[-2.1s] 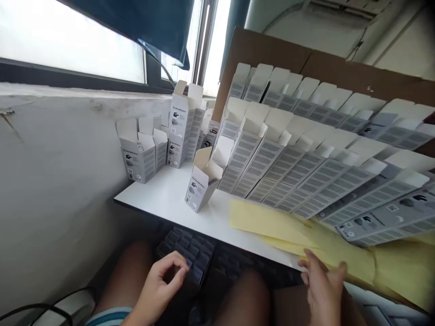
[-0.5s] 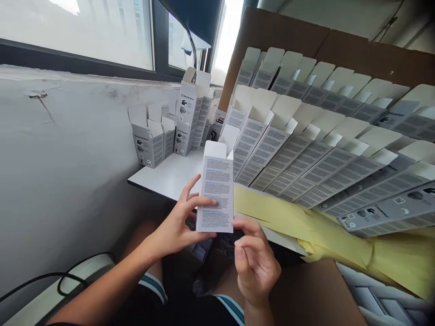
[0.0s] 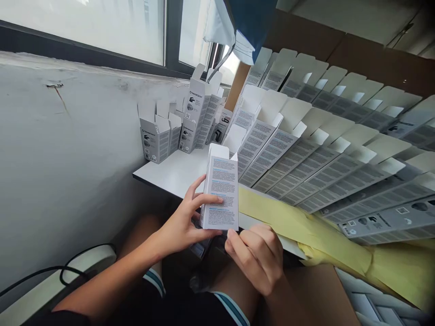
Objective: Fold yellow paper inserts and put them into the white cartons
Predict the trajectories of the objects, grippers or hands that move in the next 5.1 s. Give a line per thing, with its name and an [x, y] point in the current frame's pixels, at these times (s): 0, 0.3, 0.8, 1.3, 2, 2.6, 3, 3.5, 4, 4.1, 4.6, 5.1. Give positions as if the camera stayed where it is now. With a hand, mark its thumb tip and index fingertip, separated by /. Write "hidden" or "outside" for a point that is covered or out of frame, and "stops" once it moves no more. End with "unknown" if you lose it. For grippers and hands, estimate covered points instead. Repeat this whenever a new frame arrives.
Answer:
short white printed carton: [221, 190] [220, 191] [218, 195] [222, 174] [242, 118] [241, 120] [238, 129] [237, 134] [228, 143] [230, 142] [227, 142] [226, 145]
white printed carton: hidden hidden hidden hidden [226, 154] [226, 154] [226, 154] [224, 159] [211, 175] [210, 174] [202, 172] [203, 172]
left hand: [220, 230]/[222, 204] [218, 230]/[221, 203] [214, 230]/[220, 208] [212, 192]/[200, 160] [231, 137]/[231, 107] [227, 140]/[238, 116] [230, 150]/[228, 126] [229, 155]/[228, 138] [218, 171]/[221, 145] stops
right hand: [231, 236]/[225, 236] [224, 237]/[217, 238] [225, 231]/[218, 228] [230, 219]/[229, 207] [261, 146]/[269, 126] [239, 146]/[256, 124] [233, 163]/[243, 147] [228, 164]/[238, 151] [220, 165]/[232, 146] [221, 162]/[234, 142] [236, 134]/[247, 117] [231, 134]/[235, 128]

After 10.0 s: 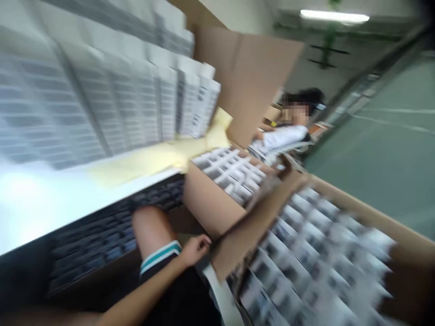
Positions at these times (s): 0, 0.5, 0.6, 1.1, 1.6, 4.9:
tall stack of white cartons: hidden outside outside [11, 109] [0, 111] hidden
left hand: [207, 249]/[211, 246] [32, 168]/[18, 165] [12, 141]/outside [37, 134]/[1, 114] [30, 139]/outside outside

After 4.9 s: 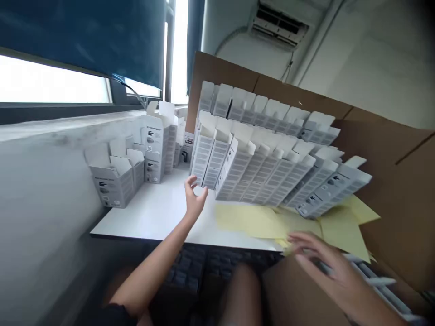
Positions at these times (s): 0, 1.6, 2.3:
right hand: [281, 242]/[273, 229] [232, 231]/[240, 207] unknown

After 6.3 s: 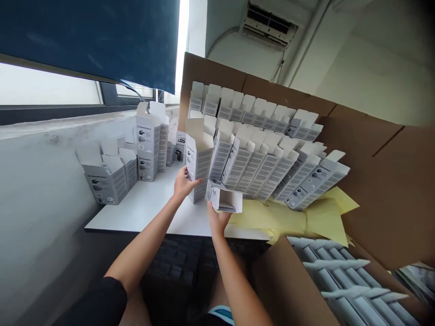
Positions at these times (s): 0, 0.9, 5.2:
tall stack of white cartons: [199, 163] [193, 167] outside
tall stack of white cartons: [225, 199] [213, 178] hidden
left hand: [202, 178]/[192, 166] [194, 182]/[184, 167] outside/[361, 323]
right hand: [212, 200]/[227, 195] [217, 183]/[228, 174] unknown

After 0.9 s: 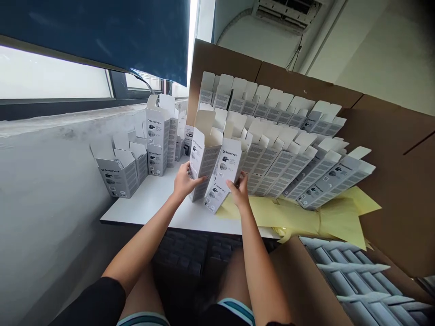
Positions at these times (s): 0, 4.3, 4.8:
left hand: [203, 178]/[194, 163] outside unknown

